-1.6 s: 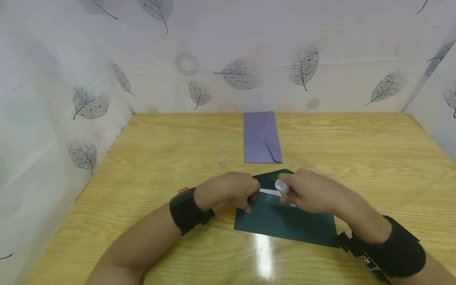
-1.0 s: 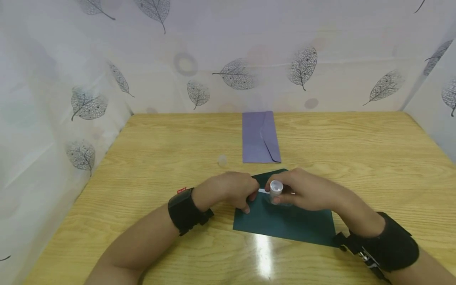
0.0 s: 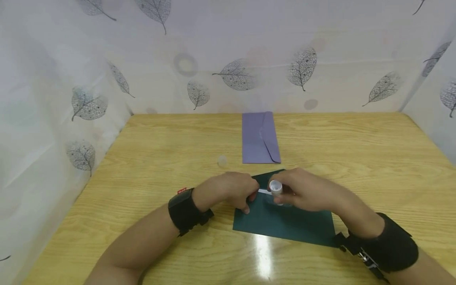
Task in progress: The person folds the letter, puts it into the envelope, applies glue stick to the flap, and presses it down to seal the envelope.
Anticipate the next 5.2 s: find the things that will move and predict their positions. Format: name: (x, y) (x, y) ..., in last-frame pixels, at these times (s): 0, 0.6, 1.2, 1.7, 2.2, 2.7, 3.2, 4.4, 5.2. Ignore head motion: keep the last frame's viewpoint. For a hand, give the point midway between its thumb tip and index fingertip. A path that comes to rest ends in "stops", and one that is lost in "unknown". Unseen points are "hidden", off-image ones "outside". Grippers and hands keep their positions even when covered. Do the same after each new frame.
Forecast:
white glue stick: (276, 192) (274, 193) (284, 193) (285, 183) (286, 164) (287, 150) (276, 146) (298, 159) (296, 155)
left hand: (248, 207) (248, 207) (248, 207) (248, 207) (257, 193) (285, 176) (282, 164) (288, 184) (282, 172)
right hand: (276, 199) (269, 198) (281, 200) (279, 187) (277, 166) (284, 160) (278, 162) (293, 158) (292, 155)

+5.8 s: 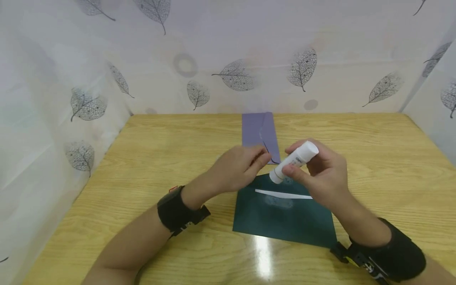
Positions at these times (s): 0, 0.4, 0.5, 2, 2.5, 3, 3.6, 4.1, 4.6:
white glue stick: (294, 162) (292, 164) (292, 165) (291, 162) (284, 167) (286, 178) (287, 167) (295, 157) (298, 152)
clear plastic glue stick cap: hidden hidden hidden hidden hidden hidden (272, 156) (281, 148) (289, 144)
left hand: (268, 162) (242, 158) (236, 161) (266, 149) (274, 151) (282, 163) (277, 155) (263, 164) (256, 182)
right hand: (288, 160) (285, 164) (284, 166) (279, 164) (275, 169) (275, 172) (278, 163) (288, 153) (292, 147)

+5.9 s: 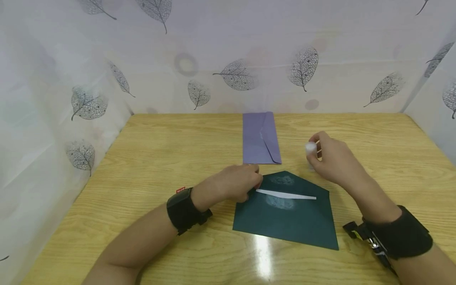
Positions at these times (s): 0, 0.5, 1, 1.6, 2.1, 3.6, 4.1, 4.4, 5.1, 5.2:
dark green envelope: (284, 213) (281, 203) (281, 203) (281, 215) (281, 216) (283, 217) (282, 216) (272, 215) (265, 214) (264, 216)
clear plastic glue stick cap: (311, 147) (321, 143) (316, 143) stops
left hand: (250, 192) (249, 180) (251, 181) (250, 191) (250, 193) (263, 212) (266, 219) (262, 202) (261, 217) (260, 224)
right hand: (310, 150) (318, 144) (314, 143) (310, 144) (284, 195) (285, 207) (292, 198) (294, 199) (287, 209) (286, 213)

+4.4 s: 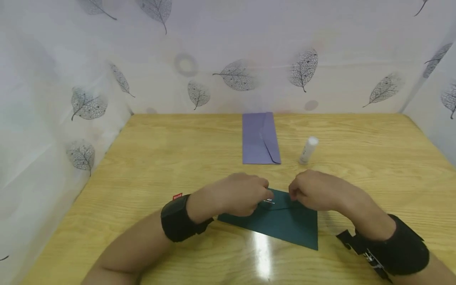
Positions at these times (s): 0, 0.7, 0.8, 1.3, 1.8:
dark green envelope: (271, 215) (264, 213) (263, 214) (230, 209) (215, 161)
left hand: (262, 202) (261, 217) (260, 223) (248, 242) (224, 188)
right hand: (294, 198) (287, 209) (286, 212) (269, 234) (269, 230)

